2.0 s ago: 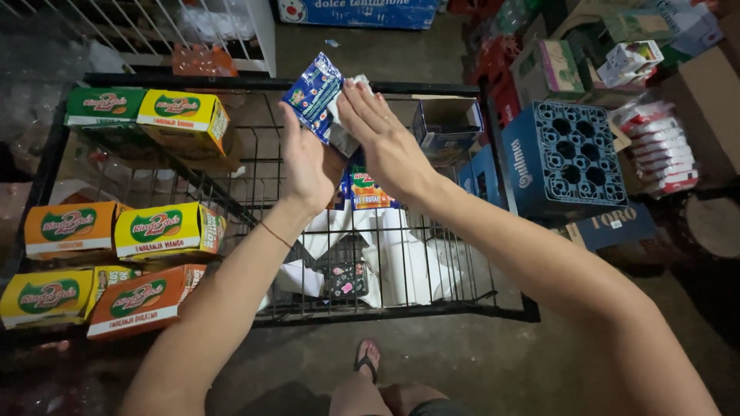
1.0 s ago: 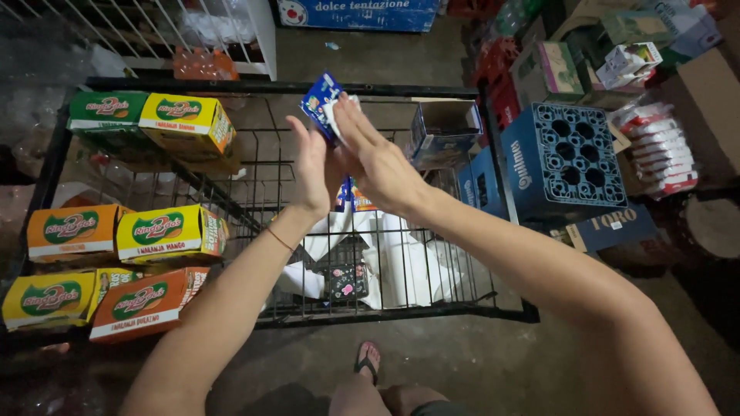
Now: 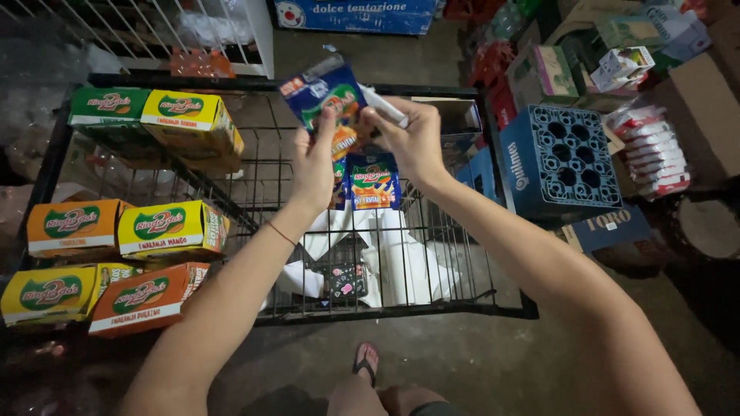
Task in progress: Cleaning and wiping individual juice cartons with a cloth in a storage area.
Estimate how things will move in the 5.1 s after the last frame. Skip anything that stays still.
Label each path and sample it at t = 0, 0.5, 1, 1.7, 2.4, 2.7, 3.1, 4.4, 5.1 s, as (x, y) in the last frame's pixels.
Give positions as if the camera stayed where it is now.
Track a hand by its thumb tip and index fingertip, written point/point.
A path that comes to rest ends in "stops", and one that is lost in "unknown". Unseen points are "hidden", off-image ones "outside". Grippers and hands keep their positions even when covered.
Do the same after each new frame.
white folded paper towel: (383, 105) (326, 124) (340, 104) (349, 95) (334, 103) (366, 80) (362, 77) (366, 116) (342, 103)
blue juice sachet: (330, 107) (296, 95) (300, 96) (323, 102) (360, 108) (352, 128) (358, 130) (457, 104) hidden
left hand: (340, 106)/(348, 114) (287, 107)/(307, 98) (288, 105)/(315, 99) (286, 118)/(334, 98) (313, 117)/(359, 105) (352, 125)/(357, 122) (347, 120)/(357, 117) (356, 124)/(373, 123) (341, 130)/(345, 107)
right hand: (350, 111)/(353, 101) (354, 147)/(313, 134) (360, 126)/(330, 109) (358, 124)/(336, 98) (343, 144)/(320, 106) (375, 111)/(371, 65) (390, 93)/(379, 83) (462, 95)/(460, 83) (402, 91)/(404, 92)

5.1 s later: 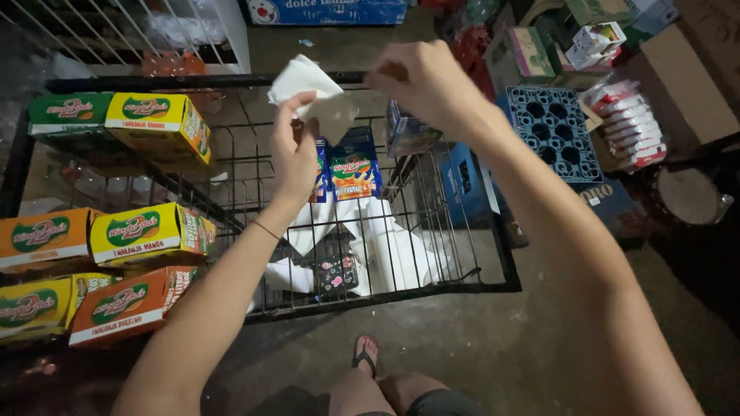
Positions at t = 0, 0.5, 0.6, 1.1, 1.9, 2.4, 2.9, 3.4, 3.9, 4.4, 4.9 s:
white folded paper towel: (312, 95) (322, 88) (337, 72) (357, 50) (362, 42) (348, 72) (291, 116) (302, 88) (287, 113) (295, 101) (297, 87)
blue juice sachet: (320, 169) (320, 169) (319, 166) (312, 153) (292, 115) (275, 91) (272, 88) (259, 91) (277, 88) (272, 95) (300, 123)
left hand: (314, 122)/(316, 98) (316, 119)/(301, 105) (317, 129)/(305, 113) (324, 167)/(294, 137) (258, 103)/(295, 92) (267, 98)/(278, 92) (227, 97)/(269, 81) (233, 96)/(262, 84) (234, 106)/(276, 83) (243, 99)/(281, 75) (248, 103)/(308, 86)
right hand: (371, 78)/(373, 79) (330, 99)/(359, 77) (350, 82)/(375, 65) (371, 66)/(367, 60) (365, 60)/(361, 37) (351, 75)/(338, 56) (311, 142)/(271, 144) (322, 117)/(288, 103) (299, 144)/(266, 132) (311, 132)/(277, 112) (317, 118)/(284, 87)

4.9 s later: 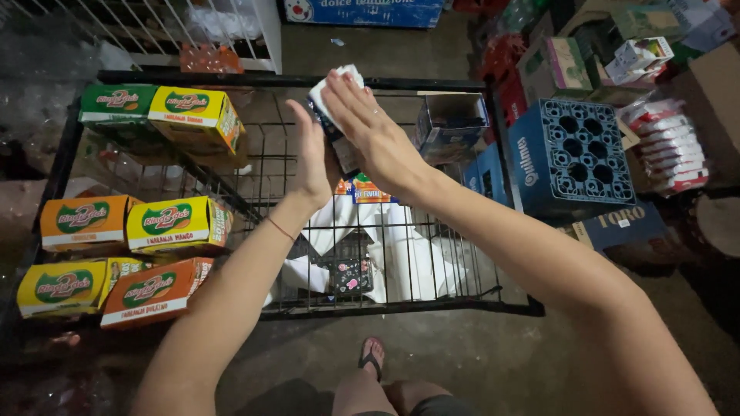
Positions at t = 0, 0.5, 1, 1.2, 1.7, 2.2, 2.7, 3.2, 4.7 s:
white folded paper towel: (333, 91) (331, 122) (386, 97) (386, 98) (335, 111) (330, 105) (323, 115) (322, 115) (347, 72)
blue juice sachet: (332, 127) (314, 94) (334, 93) (330, 104) (300, 87) (289, 89) (303, 87) (330, 96) (354, 130)
left hand: (283, 104)/(342, 90) (270, 100)/(322, 78) (333, 102)/(294, 73) (342, 93)/(324, 100) (283, 92)/(302, 81) (262, 93)/(297, 79) (268, 97)/(311, 81) (281, 109)/(328, 90) (347, 108)/(361, 111)
right hand: (349, 124)/(320, 91) (314, 153)/(321, 96) (362, 102)/(356, 97) (355, 104)/(359, 93) (349, 132)/(320, 114) (351, 128)/(318, 111) (337, 138)/(302, 125) (336, 143)/(297, 129) (384, 91)/(368, 79)

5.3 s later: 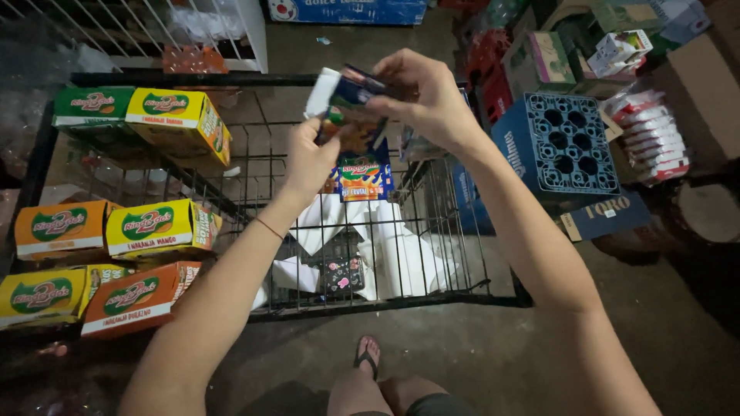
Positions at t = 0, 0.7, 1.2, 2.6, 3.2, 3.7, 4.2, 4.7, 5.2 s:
white folded paper towel: (323, 92) (349, 102) (349, 103) (371, 57) (386, 42) (385, 52) (388, 26) (385, 43) (315, 98)
blue juice sachet: (357, 109) (454, 79) (428, 118) hidden hidden hidden hidden hidden hidden
blue juice sachet: (363, 171) (363, 171) (363, 171) (366, 168) (359, 123) (334, 34) (354, 70) (312, 72) (283, 63)
left hand: (346, 135)/(351, 131) (335, 112)/(357, 111) (334, 113)/(358, 112) (377, 208)/(372, 155) (344, 124)/(352, 116) (298, 45)/(281, 23) (366, 96)/(360, 85) (313, 73)/(313, 82) (270, 65)/(304, 61)
right hand: (368, 104)/(374, 81) (466, 72)/(454, 51) (411, 106)/(415, 109) (385, 66)/(374, 57) (390, 63)/(381, 55) (389, 58)/(368, 56) (381, 59)/(378, 58) (379, 61)/(420, 2) (349, 125)/(306, 110)

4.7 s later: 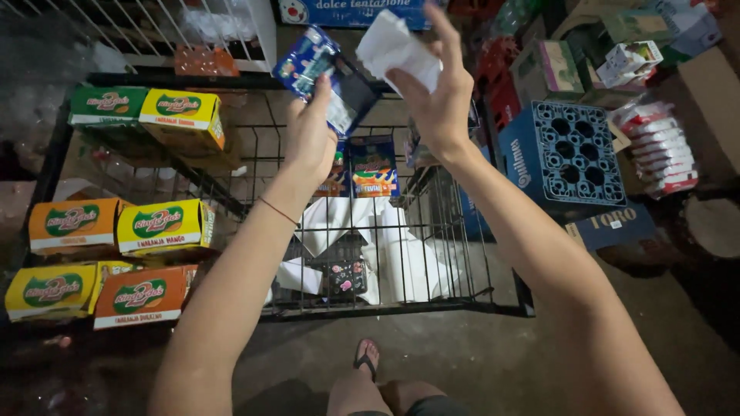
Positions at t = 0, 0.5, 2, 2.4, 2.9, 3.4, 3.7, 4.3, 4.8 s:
white folded paper towel: (397, 53) (326, 105) (352, 69) (329, 85) (344, 88) (398, 82) (383, 73) (329, 99) (328, 105)
blue juice sachet: (326, 82) (301, 71) (337, 89) (361, 79) (324, 72) (345, 82) (314, 78) (300, 69) (329, 76)
left hand: (324, 80)/(324, 88) (283, 71)/(316, 67) (300, 77)/(359, 60) (282, 84)/(347, 65) (274, 82)/(338, 56) (338, 79)/(330, 69) (298, 72)/(310, 61) (276, 72)/(310, 63) (277, 77)/(335, 71)
right hand: (390, 70)/(433, 15) (358, 132)/(317, 116) (380, 112)/(348, 69) (349, 122)/(319, 91) (328, 135)/(342, 70) (374, 87)/(371, 77) (384, 78)/(377, 57) (364, 134)/(318, 112) (347, 137)/(311, 115)

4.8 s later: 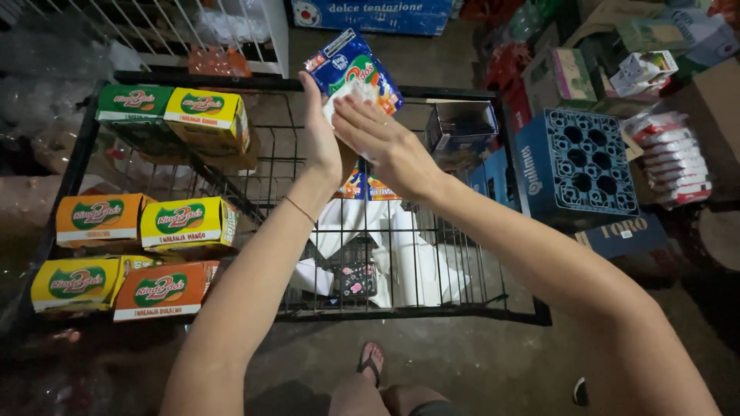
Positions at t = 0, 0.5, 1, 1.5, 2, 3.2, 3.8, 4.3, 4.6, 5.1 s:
white folded paper towel: (350, 106) (366, 82) (367, 72) (410, 50) (385, 59) (374, 84) (375, 87) (372, 79) (348, 64) (381, 53)
blue juice sachet: (354, 79) (345, 78) (377, 113) (383, 117) (389, 121) (465, 94) (446, 129) hidden hidden hidden
left hand: (303, 78)/(358, 74) (311, 82)/(355, 67) (330, 85)/(367, 64) (365, 86)/(375, 93) (372, 94)/(385, 93) (371, 93)/(388, 88) (368, 92)/(388, 91) (364, 106)/(374, 91) (347, 105)/(346, 89) (370, 156)/(335, 155)
right hand: (367, 139)/(333, 116) (390, 125)/(356, 83) (378, 124)/(356, 72) (425, 72)/(420, 48) (396, 86)/(396, 70) (477, 87)/(470, 65) (429, 110)/(452, 129) (427, 66)/(466, 96) (359, 80)/(388, 65) (393, 72)/(387, 53)

